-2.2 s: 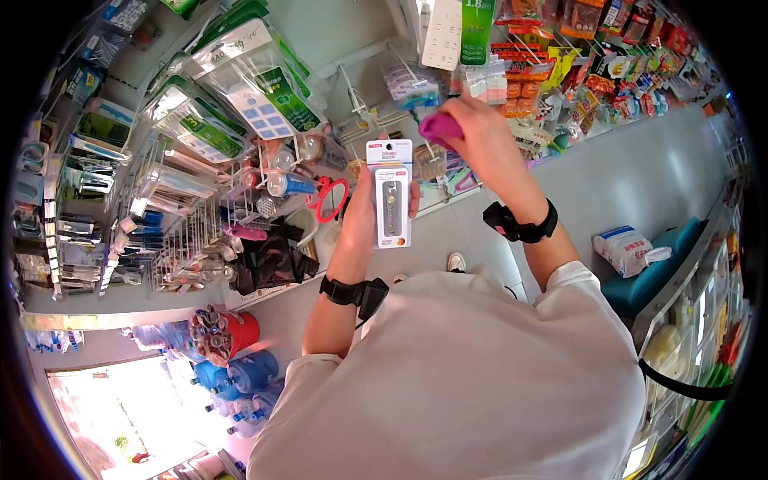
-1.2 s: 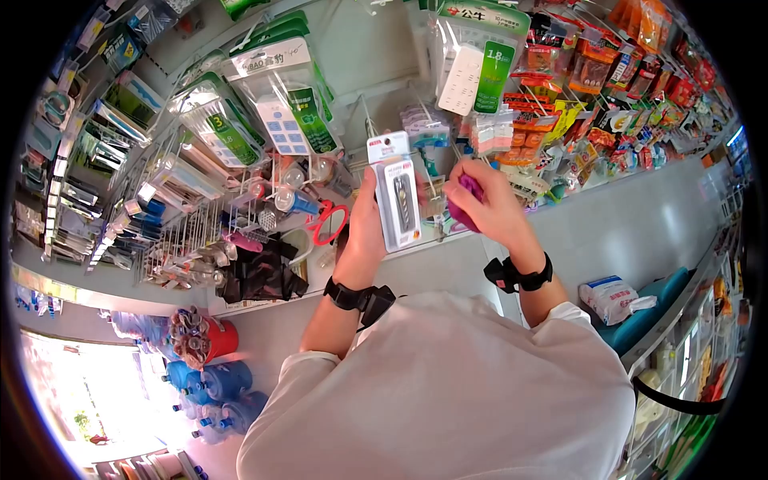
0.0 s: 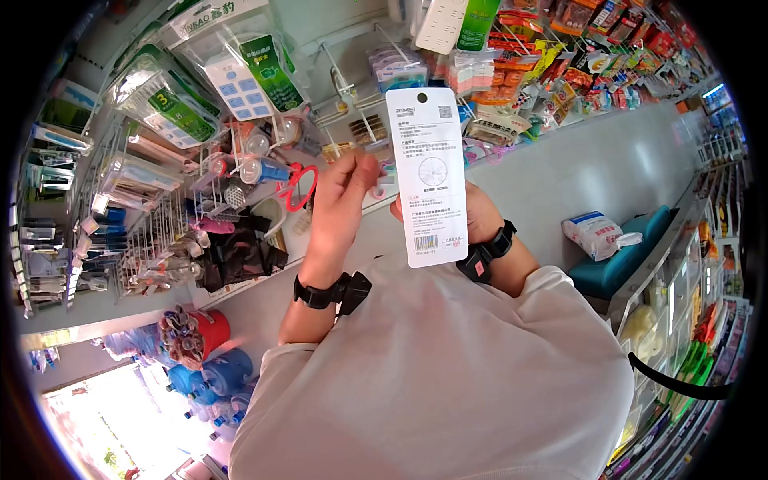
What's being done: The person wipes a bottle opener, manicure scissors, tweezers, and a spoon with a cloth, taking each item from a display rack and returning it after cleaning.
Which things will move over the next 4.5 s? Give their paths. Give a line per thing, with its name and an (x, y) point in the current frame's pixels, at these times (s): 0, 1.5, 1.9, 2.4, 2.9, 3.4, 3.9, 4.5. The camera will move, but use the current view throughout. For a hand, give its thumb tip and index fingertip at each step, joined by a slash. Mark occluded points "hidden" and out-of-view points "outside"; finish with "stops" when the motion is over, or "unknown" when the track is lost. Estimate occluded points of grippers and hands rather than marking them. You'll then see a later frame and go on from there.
packaged nail clipper: (427, 176) (417, 181) stops
left hand: (365, 153)/(378, 177) (389, 189)/(379, 145) (387, 190)/(375, 149) (388, 192)/(377, 148) (391, 191)/(381, 148) (387, 187)/(379, 146) (382, 183)/(373, 143) (383, 185)/(380, 148)

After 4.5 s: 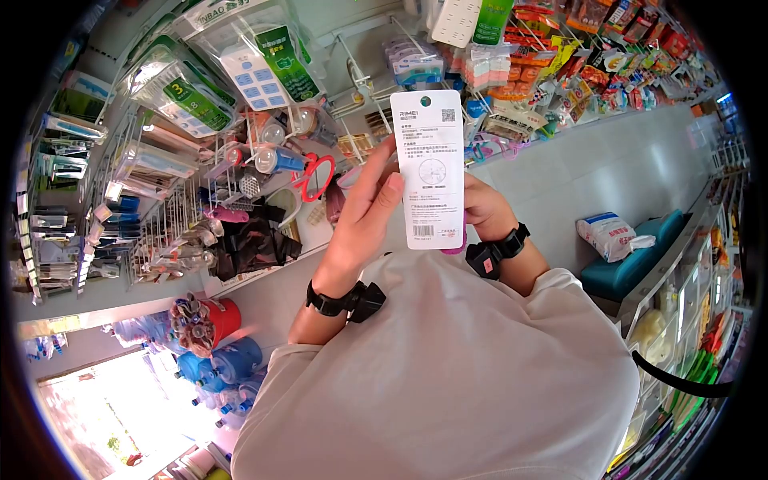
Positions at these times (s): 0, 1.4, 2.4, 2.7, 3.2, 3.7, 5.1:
magenta cleaning cloth: (455, 251) (454, 244) (449, 246) (449, 245) (453, 245) (459, 244) (429, 163)
packaged nail clipper: (430, 170) (430, 162) (424, 164) (424, 165) (428, 165) (436, 166) (369, 122)
left hand: (398, 174)/(396, 137) (400, 166)/(397, 128) (396, 168)/(393, 131) (395, 168)/(393, 131) (400, 171)/(396, 133) (411, 166)/(404, 132) (366, 137)/(361, 114)
right hand: (444, 194)/(406, 171) (447, 186)/(406, 165) (440, 188)/(401, 165) (438, 189)/(402, 165) (442, 191)/(403, 167) (452, 185)/(413, 165) (391, 156)/(377, 133)

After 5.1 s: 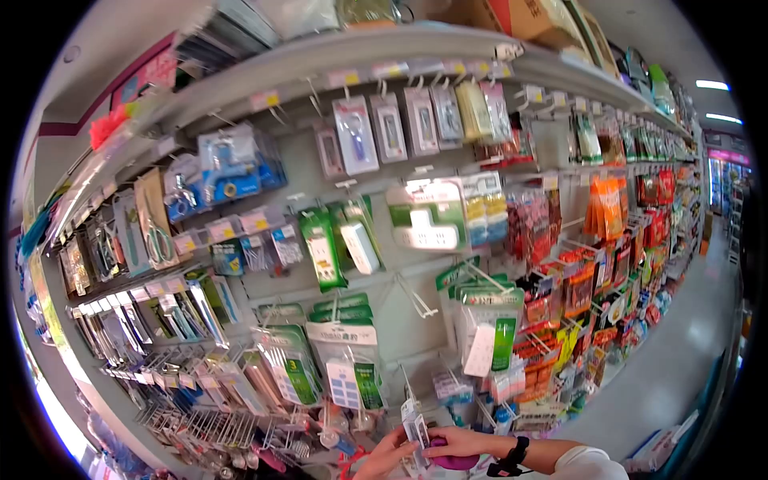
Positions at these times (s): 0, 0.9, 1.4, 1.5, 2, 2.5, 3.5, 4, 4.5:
magenta cleaning cloth: (451, 457) (371, 177) (357, 158) (357, 157) (358, 164) (400, 171) (405, 166) (416, 421) (450, 473)
packaged nail clipper: (415, 432) (326, 139) (324, 128) (324, 129) (324, 138) (326, 138) (326, 138) hidden hidden
packaged purple bottle opener: (355, 134) (355, 134) (355, 134) (355, 134) (355, 134) (355, 134) (348, 128) (361, 381) (410, 441)
left hand: (411, 441)/(410, 426) (364, 438)/(377, 435) (358, 446)/(372, 438) (357, 444)/(370, 436) (370, 447)/(379, 440) (377, 455)/(386, 449) (383, 461)/(392, 459) (336, 424)/(378, 416) (386, 428)/(428, 424)
right hand: (426, 452)/(419, 439) (333, 144)/(339, 155) (327, 127)/(336, 142) (326, 129)/(336, 143) (327, 140)/(340, 153) (381, 147)/(385, 149) (381, 138)/(380, 144) (398, 394)/(400, 393) (447, 452)/(448, 452)

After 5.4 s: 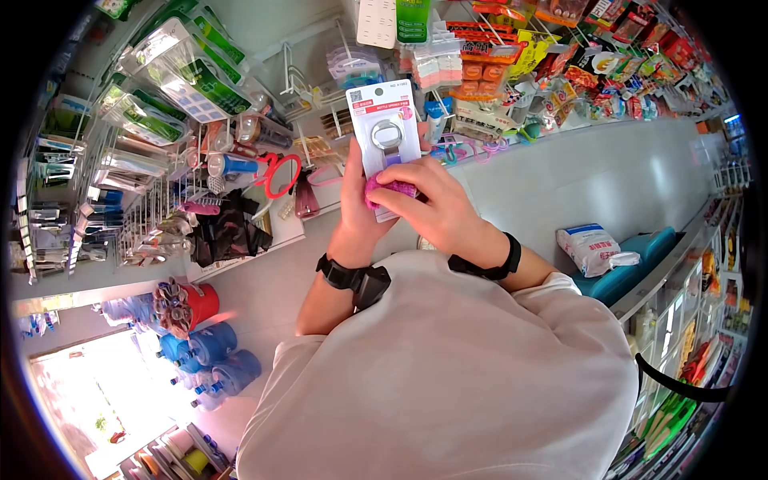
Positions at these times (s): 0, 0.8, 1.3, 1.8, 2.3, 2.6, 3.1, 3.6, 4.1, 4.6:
magenta cleaning cloth: (389, 191) (422, 140) (425, 184) (495, 99) (405, 127) (367, 190) (398, 193) (368, 204) stops
packaged purple bottle opener: (388, 146) (419, 151) (416, 126) (418, 152) (393, 164) (366, 159) (323, 154) (315, 151) stops
left hand: (350, 138)/(407, 117) (381, 132)/(424, 118) (375, 109)/(437, 103) (375, 131)/(429, 123) (355, 145)/(401, 134) (332, 141)/(377, 128) (296, 134)/(347, 120) (290, 141)/(319, 125) (295, 147)/(314, 124) (291, 145)/(307, 121)
right hand: (398, 208)/(379, 193) (428, 167)/(420, 145) (432, 206)/(425, 189) (487, 94)/(487, 74) (410, 136)/(408, 111) (380, 209)/(363, 192) (391, 181)/(392, 163) (343, 180)/(352, 182) (351, 174)/(355, 171) (349, 172)/(351, 166)

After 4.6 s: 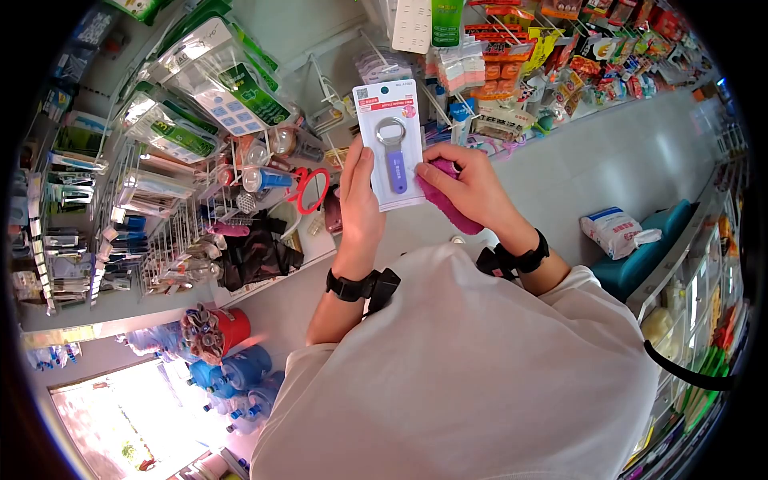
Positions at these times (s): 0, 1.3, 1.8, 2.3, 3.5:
left hand: (363, 148)/(372, 125) (327, 167)/(338, 158) (327, 165)/(338, 156) (327, 169)/(342, 161) (334, 179)/(345, 171)

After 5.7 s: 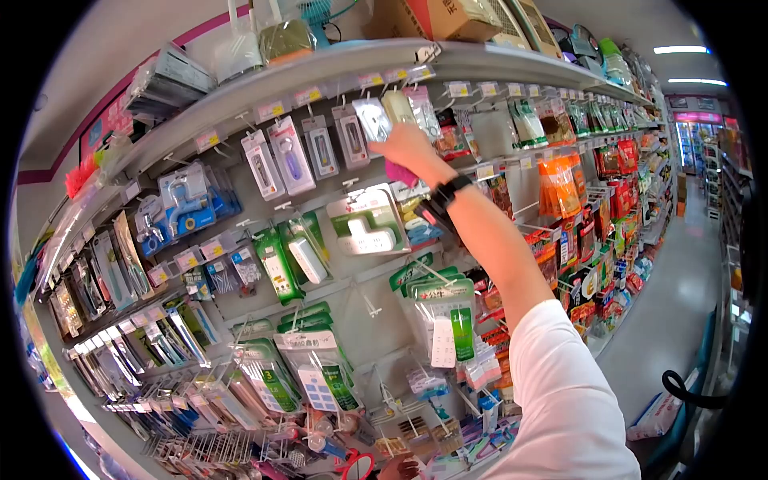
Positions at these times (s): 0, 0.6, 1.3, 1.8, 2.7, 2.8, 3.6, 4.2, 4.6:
magenta cleaning cloth: (401, 173) (444, 432) (452, 425) (431, 417) (429, 450) (433, 447) (435, 431) (444, 455) (452, 458)
packaged manicure scissors: (373, 122) (386, 393) (413, 430) (431, 438) stops
left hand: (399, 452)/(409, 450) (373, 406)/(375, 383) (388, 422)/(423, 415) (409, 425)/(442, 421) (408, 423)/(439, 415) stops
right hand: (372, 147)/(396, 145) (404, 420)/(410, 393) (457, 430)/(447, 404) (442, 424)/(436, 407) (443, 463)/(430, 451) (445, 459)/(431, 445) (445, 444)/(438, 424) (457, 462)/(444, 452) (468, 463)/(449, 452)

